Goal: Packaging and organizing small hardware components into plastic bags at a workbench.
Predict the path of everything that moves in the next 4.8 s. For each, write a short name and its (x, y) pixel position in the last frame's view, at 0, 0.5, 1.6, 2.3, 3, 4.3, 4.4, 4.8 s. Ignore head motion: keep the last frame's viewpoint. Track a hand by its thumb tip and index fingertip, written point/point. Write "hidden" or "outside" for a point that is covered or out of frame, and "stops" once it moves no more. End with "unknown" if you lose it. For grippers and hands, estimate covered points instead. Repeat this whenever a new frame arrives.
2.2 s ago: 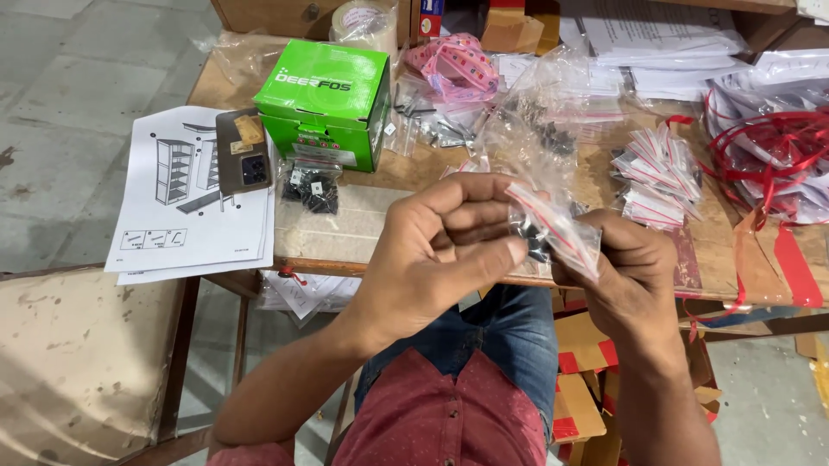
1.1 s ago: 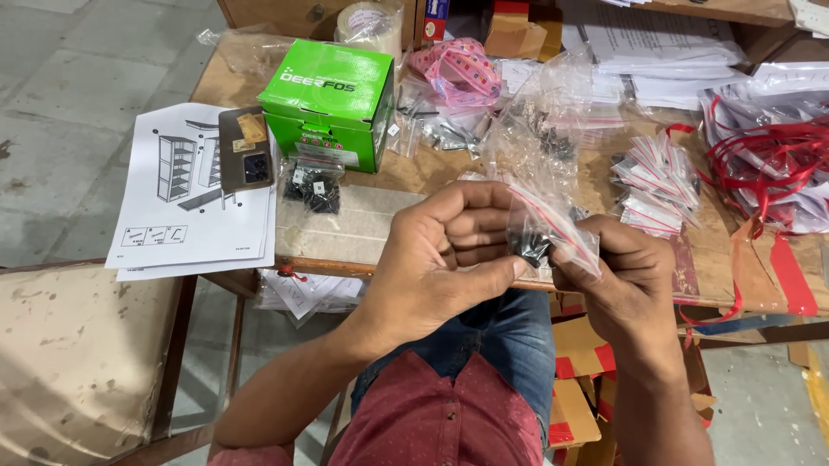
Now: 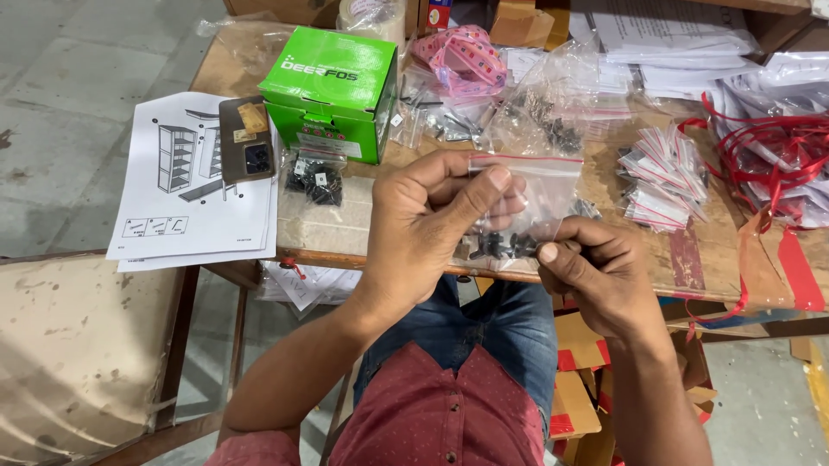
small zip bag of black screws: (521, 207) (517, 199) (521, 203) (535, 235) (552, 260) (513, 323) (517, 336) (491, 351)
left hand: (493, 180)/(504, 174) (488, 169)/(495, 161) (491, 170)/(498, 163) (512, 216)/(526, 198) (528, 257)/(537, 241) (499, 321)/(502, 308) (494, 328)/(490, 318) (477, 349)/(467, 343)
right hand: (551, 248)/(537, 242) (540, 259)/(539, 247) (516, 258)/(521, 256) (586, 233)/(592, 212) (584, 257)/(589, 251) (533, 331)/(535, 323) (521, 346)/(525, 333) (503, 364)/(507, 353)

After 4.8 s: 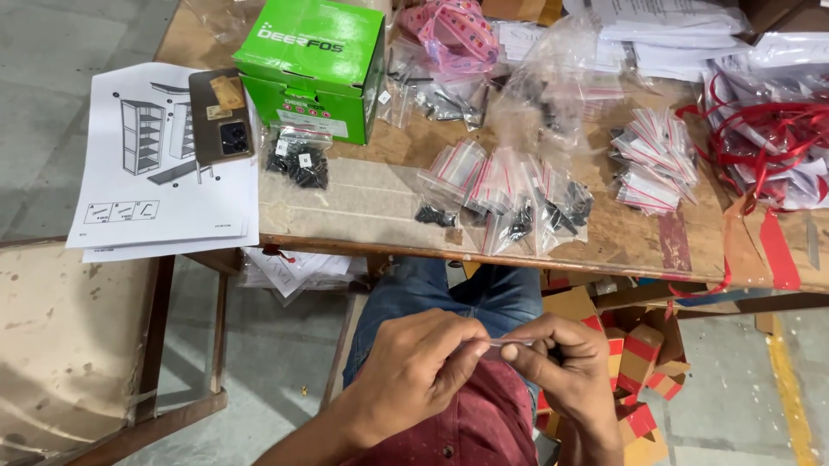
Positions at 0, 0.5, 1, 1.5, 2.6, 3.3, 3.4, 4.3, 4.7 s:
small zip bag of black screws: (499, 344) (495, 350) (493, 340) (488, 340) (513, 291) (562, 308) (559, 310) (562, 338) (571, 340)
large crumpled clear bag of screws: (541, 101) (541, 101) (541, 101) (565, 88) (523, 132) (523, 132) (529, 127) (560, 72) (537, 81)
left hand: (488, 346)/(478, 341) (494, 355)/(472, 352) (487, 350)/(468, 346) (484, 347)/(465, 345) (505, 298)/(500, 283) (464, 135)/(550, 134) (487, 144)/(553, 158) (565, 67)/(568, 44) (545, 98)/(564, 68)
right hand: (509, 354)/(513, 343) (512, 352)/(521, 347) (513, 177)/(505, 155) (556, 123)/(555, 107) (568, 281)/(559, 236) (581, 322)/(573, 296) (575, 320)/(570, 302) (579, 350)/(578, 332) (589, 356)/(586, 336)

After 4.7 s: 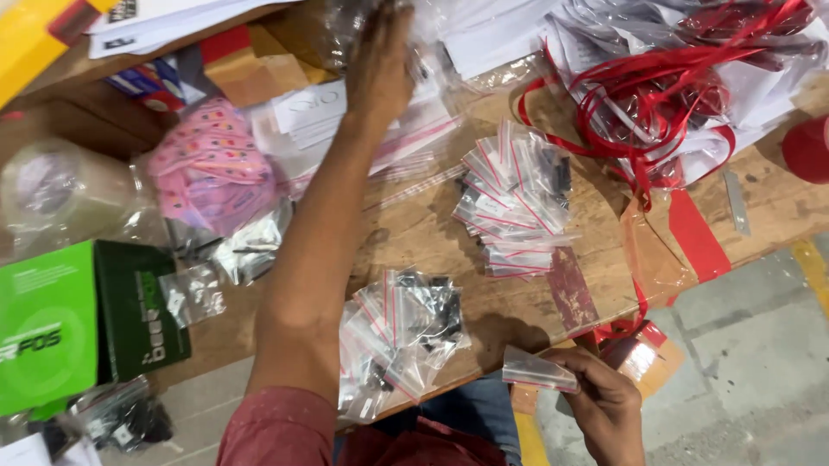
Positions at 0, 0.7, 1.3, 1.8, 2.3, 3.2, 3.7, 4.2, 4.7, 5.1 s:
small zip bag of black screws: (538, 370) (549, 358) outside outside outside outside outside (274, 439) (290, 447) (286, 408)
large crumpled clear bag of screws: (386, 32) (397, 49) hidden hidden hidden hidden (357, 102) stops
small zip bag of black screws: hidden (447, 321) (447, 321) (460, 314) (521, 342) (359, 444) (319, 460) (282, 421) (303, 434) (300, 394)
brown cardboard box with red tape: (259, 62) (259, 62) (259, 62) (259, 62) (259, 62) (259, 62) (259, 62) (259, 62) (271, 100) (278, 125)
left hand: (405, 55)/(406, 5) (394, 108)/(389, 12) outside/(427, 460) outside/(397, 463) outside outside outside/(312, 459) (279, 419)/(263, 424) (301, 424)/(280, 427) (282, 404)/(283, 392)
right hand: (561, 381)/(551, 361) (571, 355)/(556, 346) outside/(453, 462) (445, 342)/(443, 317) (553, 335)/(543, 333) outside/(366, 452) outside/(325, 459) (374, 117)/(370, 79) unknown

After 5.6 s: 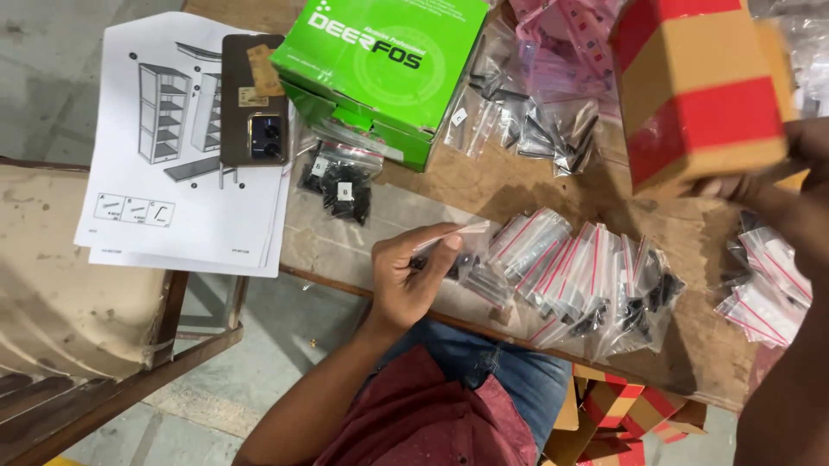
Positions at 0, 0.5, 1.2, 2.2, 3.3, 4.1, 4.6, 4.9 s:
small zip bag of black screws: (453, 249) (406, 292) (452, 320) (451, 294) (454, 312) (459, 312) (463, 258) (478, 176)
small zip bag of black screws: (453, 238) (402, 293) (448, 321) (546, 205) (482, 178) (473, 190) (464, 183) (464, 183)
brown cardboard box with red tape: (700, 91) (535, 122) (479, 159) (459, 169) stops
left hand: (454, 239)/(460, 226) (414, 288)/(414, 284) (464, 323)/(463, 313) (431, 294)/(444, 281) (436, 306)/(441, 294) (442, 309)/(448, 295) (434, 279)/(436, 259) (435, 271)/(434, 251)
right hand: (722, 169)/(735, 143) (603, 191)/(589, 181) (584, 190)/(540, 177) (600, 205)/(594, 197) (521, 167)/(513, 161) (503, 172)/(499, 154) (494, 270)/(482, 249) (517, 174)/(508, 159)

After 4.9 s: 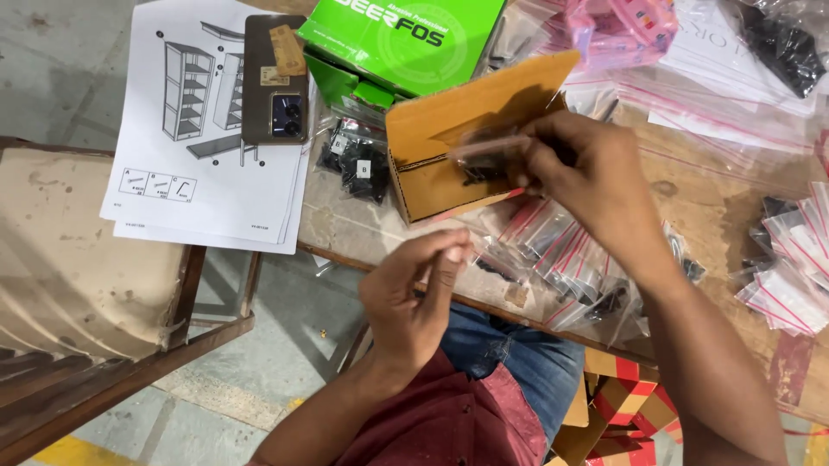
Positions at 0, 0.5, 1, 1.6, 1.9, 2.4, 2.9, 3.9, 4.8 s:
small zip bag of black screws: (497, 261) (503, 267) (516, 260) (483, 175) (471, 190) (471, 190) (471, 190) (471, 190) hidden
small zip bag of black screws: hidden (521, 220) (521, 220) (521, 220) (521, 220) (513, 214) (503, 216) (491, 245) (463, 170)
small zip bag of black screws: hidden hidden hidden (595, 234) (595, 234) (595, 234) (554, 234) (546, 218) (560, 224)
left hand: (449, 251)/(448, 230) (482, 262)/(493, 245) (497, 273)/(508, 254) (473, 168)/(490, 151) (513, 265)/(561, 237) (525, 240)/(553, 219) (509, 236)/(523, 211) (490, 233)/(496, 227) (516, 254)/(536, 248)
right hand: (532, 151)/(522, 136) (594, 225)/(586, 202) (611, 275)/(608, 255) (636, 302)/(632, 280) (628, 305)/(627, 284) (611, 300)/(610, 276) (519, 266)/(554, 188) (537, 261)/(541, 237) (557, 258)/(574, 228)

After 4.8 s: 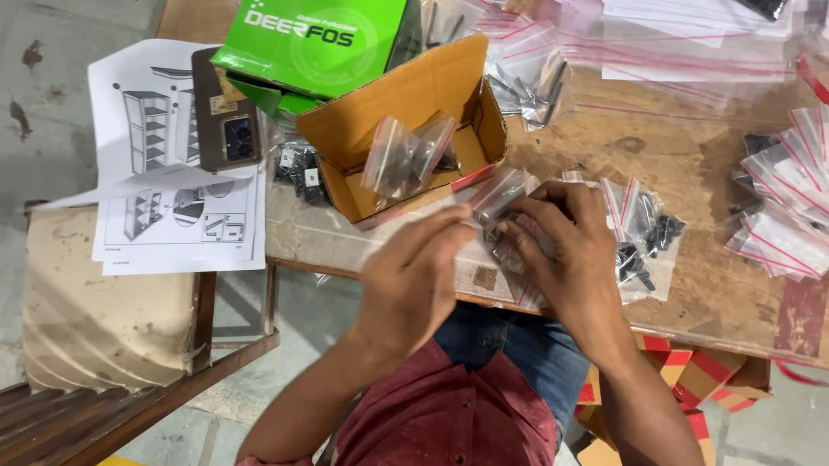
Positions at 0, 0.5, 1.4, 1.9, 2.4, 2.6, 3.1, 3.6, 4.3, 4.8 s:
small zip bag of black screws: (500, 197) (508, 197) (508, 202) (518, 193) (435, 146) (449, 147) stops
small zip bag of black screws: hidden hidden hidden hidden (518, 208) (522, 204) (552, 188) (471, 143) (406, 146) (406, 146)
left hand: (450, 234)/(464, 224) (492, 211)/(486, 192) (488, 233)/(472, 193) (503, 199)/(490, 158) (423, 151)/(427, 118) (438, 191)/(448, 160) (555, 219)/(539, 177) (456, 160)/(473, 138) (460, 208)/(480, 169) (476, 197)/(492, 177)
right hand: (508, 231)/(518, 199) (529, 239)/(534, 220) (526, 224)/(538, 189) (546, 215)/(554, 207) (545, 208)/(552, 203) (547, 203)/(553, 194) (558, 195)/(548, 200) (536, 207)/(541, 202) (540, 203)/(538, 191) (541, 204)/(539, 191)

